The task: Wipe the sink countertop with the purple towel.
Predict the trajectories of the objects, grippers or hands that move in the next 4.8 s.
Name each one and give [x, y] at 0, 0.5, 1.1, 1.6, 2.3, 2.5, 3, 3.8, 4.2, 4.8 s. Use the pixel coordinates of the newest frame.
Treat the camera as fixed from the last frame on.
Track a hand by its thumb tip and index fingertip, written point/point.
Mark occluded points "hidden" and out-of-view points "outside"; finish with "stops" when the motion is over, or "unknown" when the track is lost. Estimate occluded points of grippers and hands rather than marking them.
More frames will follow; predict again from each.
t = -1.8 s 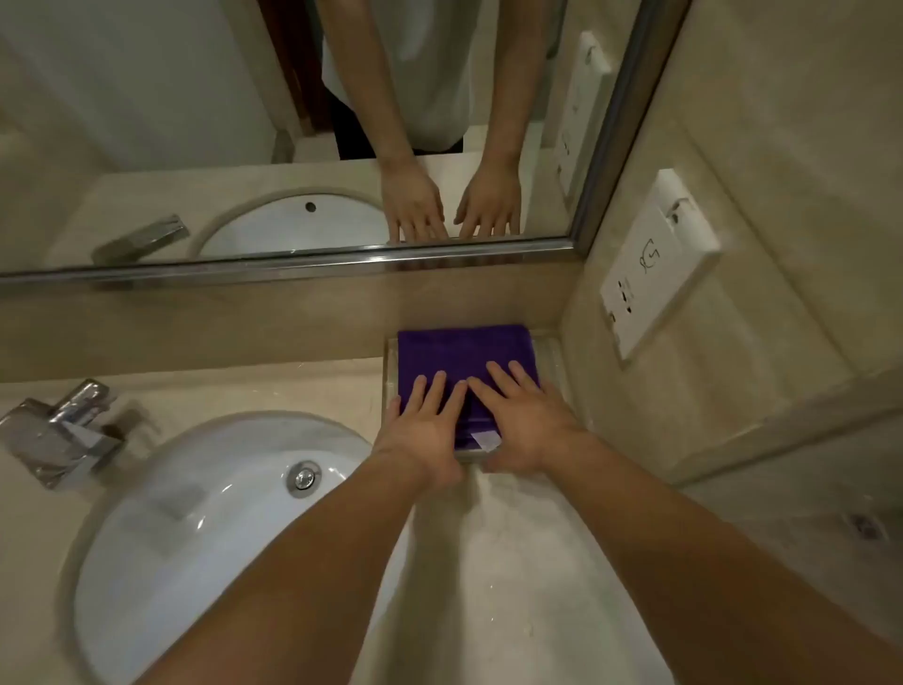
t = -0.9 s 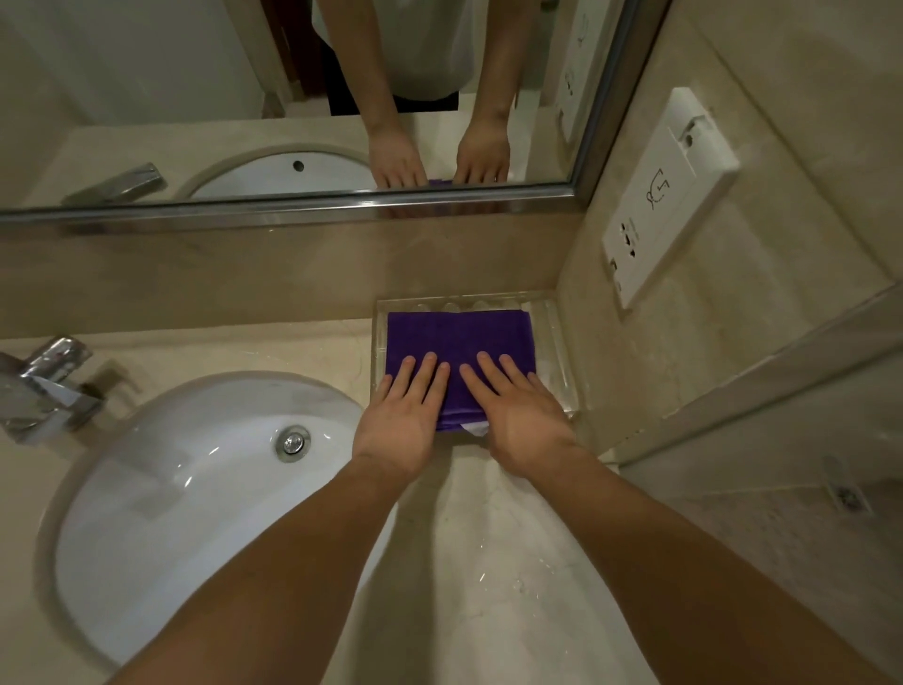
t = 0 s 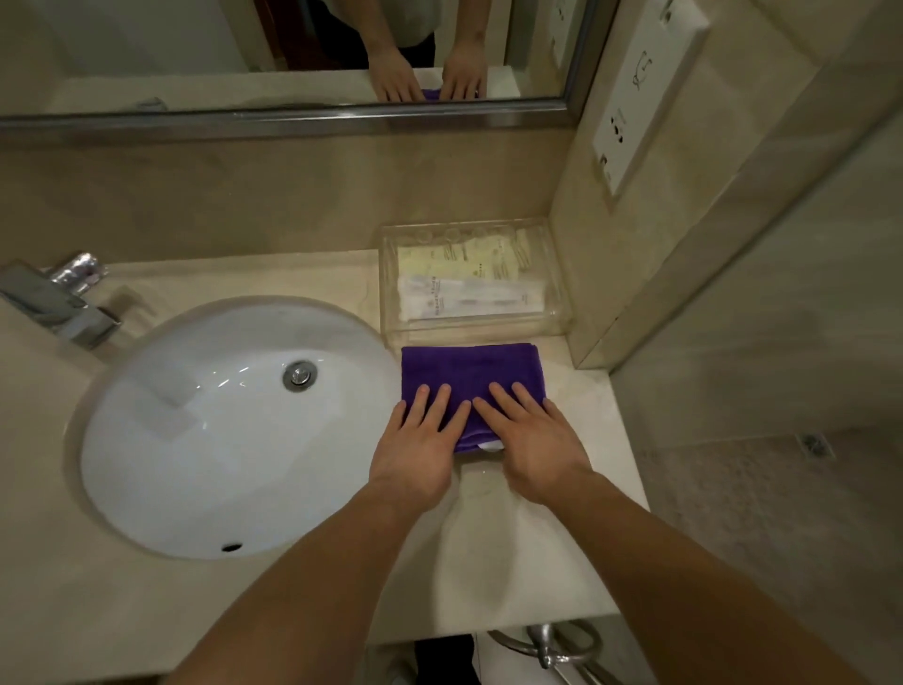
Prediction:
folded purple towel: [473, 397] [474, 450] [475, 444] [471, 379] [476, 403] [476, 425] [475, 492] [463, 559] [462, 558] [468, 496]
left hand: [440, 446]/[465, 388] [476, 522]/[466, 445] [477, 453]/[462, 409] [472, 382]/[457, 343] [479, 409]/[461, 363] [480, 433]/[463, 385] [478, 498]/[463, 445] [458, 583]/[449, 534] [452, 554]/[438, 497] [461, 483]/[448, 432]
right hand: [505, 447]/[479, 386] [497, 508]/[477, 446] [493, 446]/[504, 406] [489, 373]/[495, 337] [493, 404]/[496, 363] [497, 428]/[500, 384] [495, 498]/[500, 443] [488, 570]/[496, 512] [476, 558]/[486, 504] [481, 489]/[490, 441]

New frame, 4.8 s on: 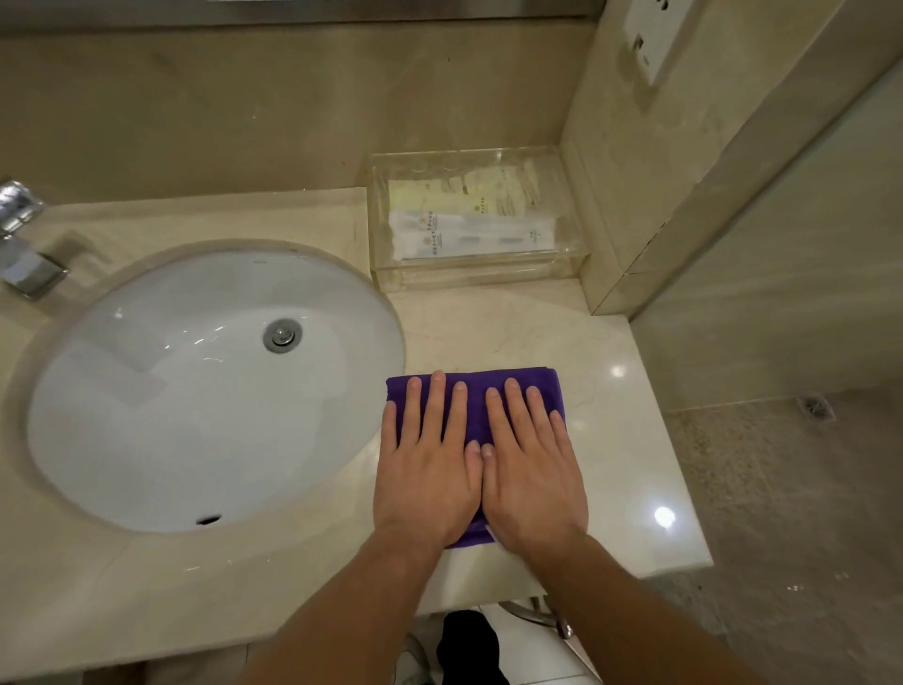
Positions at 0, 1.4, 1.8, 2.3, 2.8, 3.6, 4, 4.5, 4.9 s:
folded purple towel: [477, 453] [481, 326] [489, 342] [491, 350] [489, 350] [496, 358] [511, 426] [527, 522] [559, 554]
left hand: [469, 439]/[452, 383] [476, 307]/[458, 269] [480, 326]/[462, 288] [485, 330]/[464, 287] [478, 326]/[462, 286] [495, 342]/[471, 294] [510, 410]/[487, 352] [532, 511]/[505, 437] [561, 544]/[528, 475]
right hand: [491, 446]/[499, 394] [493, 310]/[498, 273] [501, 330]/[502, 290] [501, 335]/[502, 291] [498, 328]/[501, 291] [514, 339]/[516, 296] [531, 409]/[537, 356] [551, 501]/[560, 440] [591, 547]/[597, 479]

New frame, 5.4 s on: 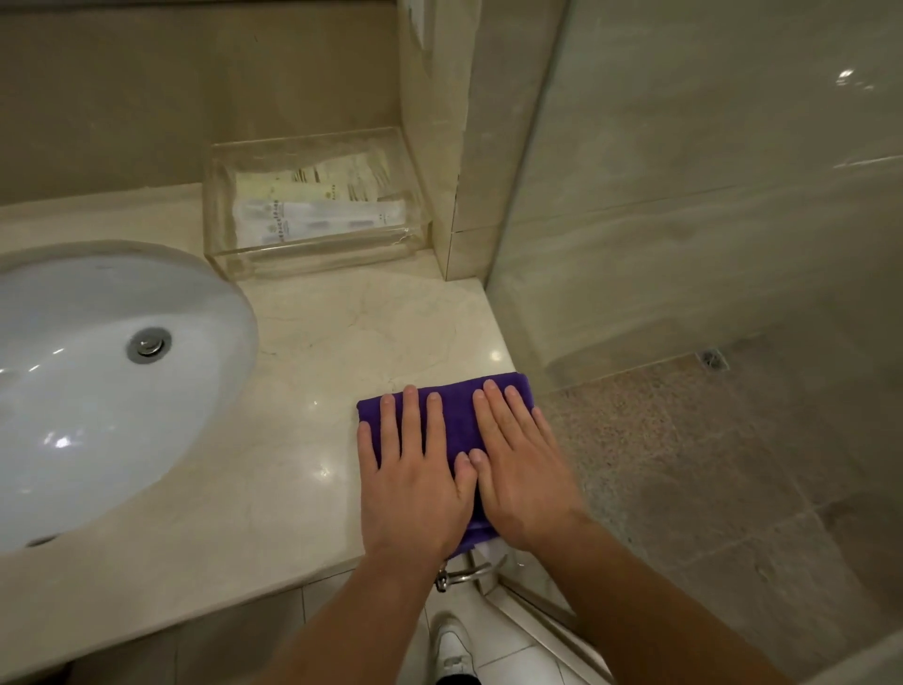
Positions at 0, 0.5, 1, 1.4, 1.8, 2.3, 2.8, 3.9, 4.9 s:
folded purple towel: [451, 460] [441, 391] [429, 330] [430, 329] [420, 369] [404, 441] [386, 481] [189, 549] [412, 486]
left hand: [457, 449]/[425, 404] [446, 372]/[419, 331] [435, 309]/[420, 267] [434, 306]/[422, 262] [417, 347]/[401, 298] [398, 417]/[379, 361] [379, 458]/[356, 399] [171, 529]/[138, 469] [413, 476]/[379, 419]
right hand: [477, 445]/[482, 390] [464, 368]/[469, 319] [450, 312]/[463, 275] [449, 311]/[466, 273] [434, 350]/[448, 306] [420, 418]/[429, 366] [400, 460]/[412, 400] [198, 521]/[208, 450] [434, 467]/[435, 408]

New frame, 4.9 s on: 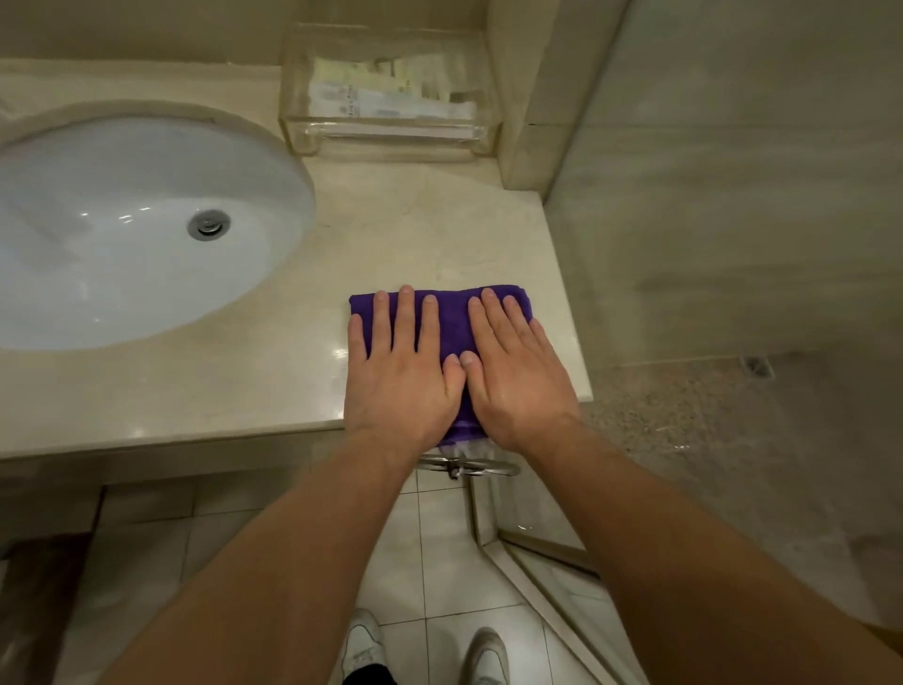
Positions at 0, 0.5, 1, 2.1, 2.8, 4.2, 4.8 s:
folded purple towel: [444, 364] [515, 374] [438, 363] [197, 383] [251, 380] [381, 286] [382, 223]
left hand: [448, 349]/[422, 297] [522, 359]/[499, 304] [433, 339]/[417, 286] [176, 365]/[166, 310] [245, 364]/[236, 308] [380, 258]/[376, 208] [378, 195]/[374, 151]
right hand: [470, 347]/[479, 295] [546, 369]/[558, 319] [454, 344]/[475, 294] [193, 368]/[236, 306] [258, 370]/[266, 310] [391, 262]/[399, 214] [392, 201]/[398, 159]

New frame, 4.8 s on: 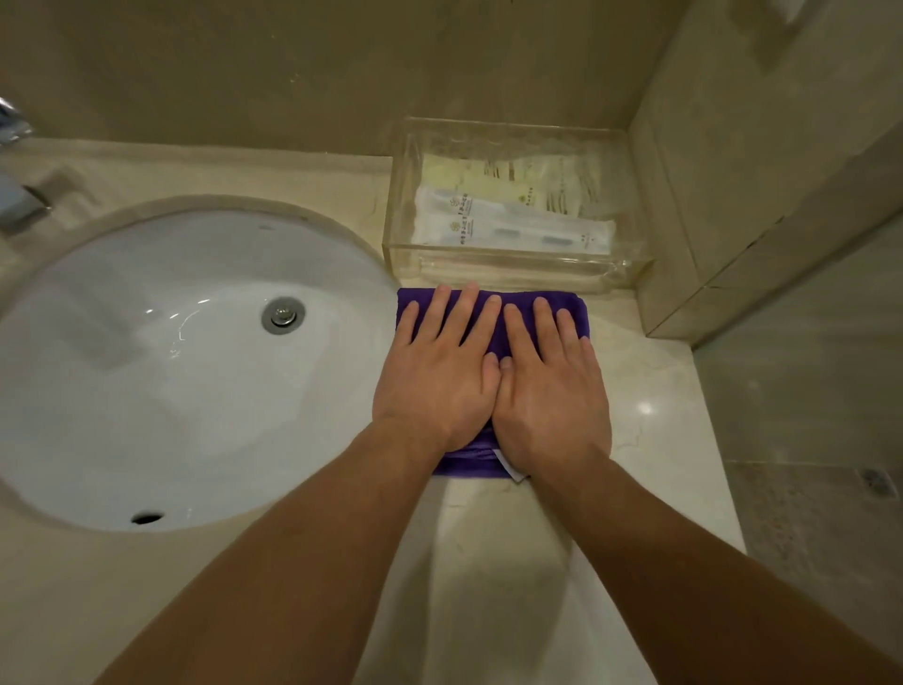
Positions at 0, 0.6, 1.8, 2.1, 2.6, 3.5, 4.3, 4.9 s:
folded purple towel: [492, 379] [493, 354] [478, 475] [459, 530] [406, 586] [229, 611] [54, 618] outside
left hand: [492, 347]/[491, 287] [489, 322]/[486, 268] [477, 450]/[471, 382] [456, 505]/[452, 428] [399, 565]/[403, 480] [212, 594]/[220, 508] [19, 606]/[29, 519] outside
right hand: [508, 354]/[518, 298] [509, 329]/[515, 277] [494, 457]/[505, 390] [475, 509]/[491, 437] [420, 567]/[443, 485] [228, 605]/[263, 512] [48, 608]/[90, 514] outside

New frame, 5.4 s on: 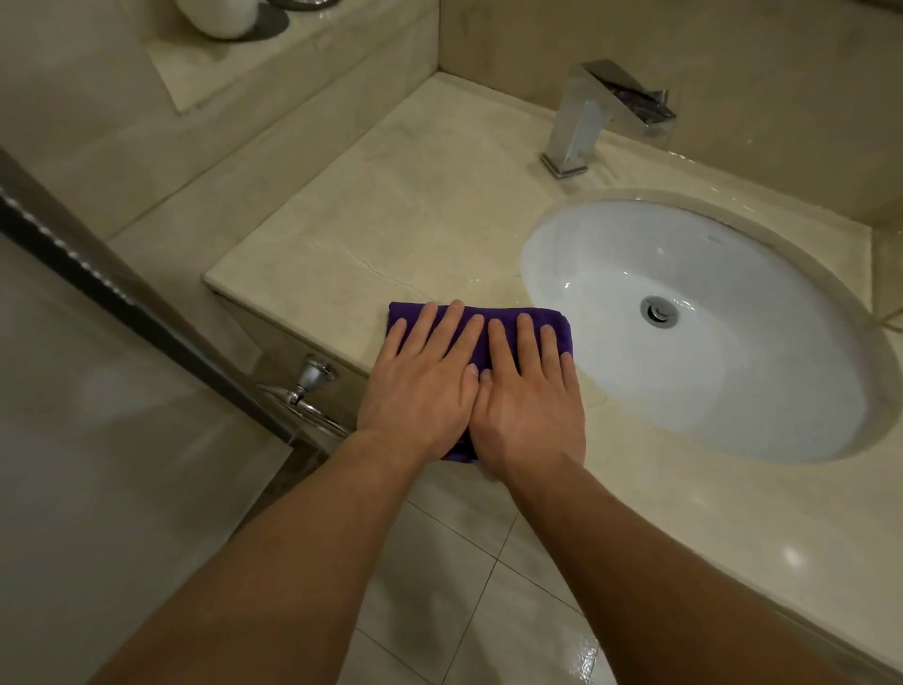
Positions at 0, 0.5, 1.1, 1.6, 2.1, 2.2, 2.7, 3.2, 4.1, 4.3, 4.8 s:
folded purple towel: [477, 380] [461, 350] [453, 289] [463, 237] [464, 196] [464, 185] [464, 157] [471, 141] [482, 122] stops
left hand: [473, 359]/[474, 304] [459, 318]/[459, 268] [454, 258]/[456, 214] [462, 203]/[466, 178] [463, 170]/[470, 150] [465, 159]/[473, 139] [467, 129]/[480, 117] [473, 111]/[487, 100] [485, 91]/[501, 82] stops
right hand: [486, 366]/[500, 316] [475, 322]/[484, 275] [465, 260]/[477, 222] [472, 213]/[486, 180] [474, 169]/[489, 148] [475, 158]/[491, 140] [473, 130]/[494, 118] [480, 121]/[502, 102] [491, 104]/[515, 85] stops

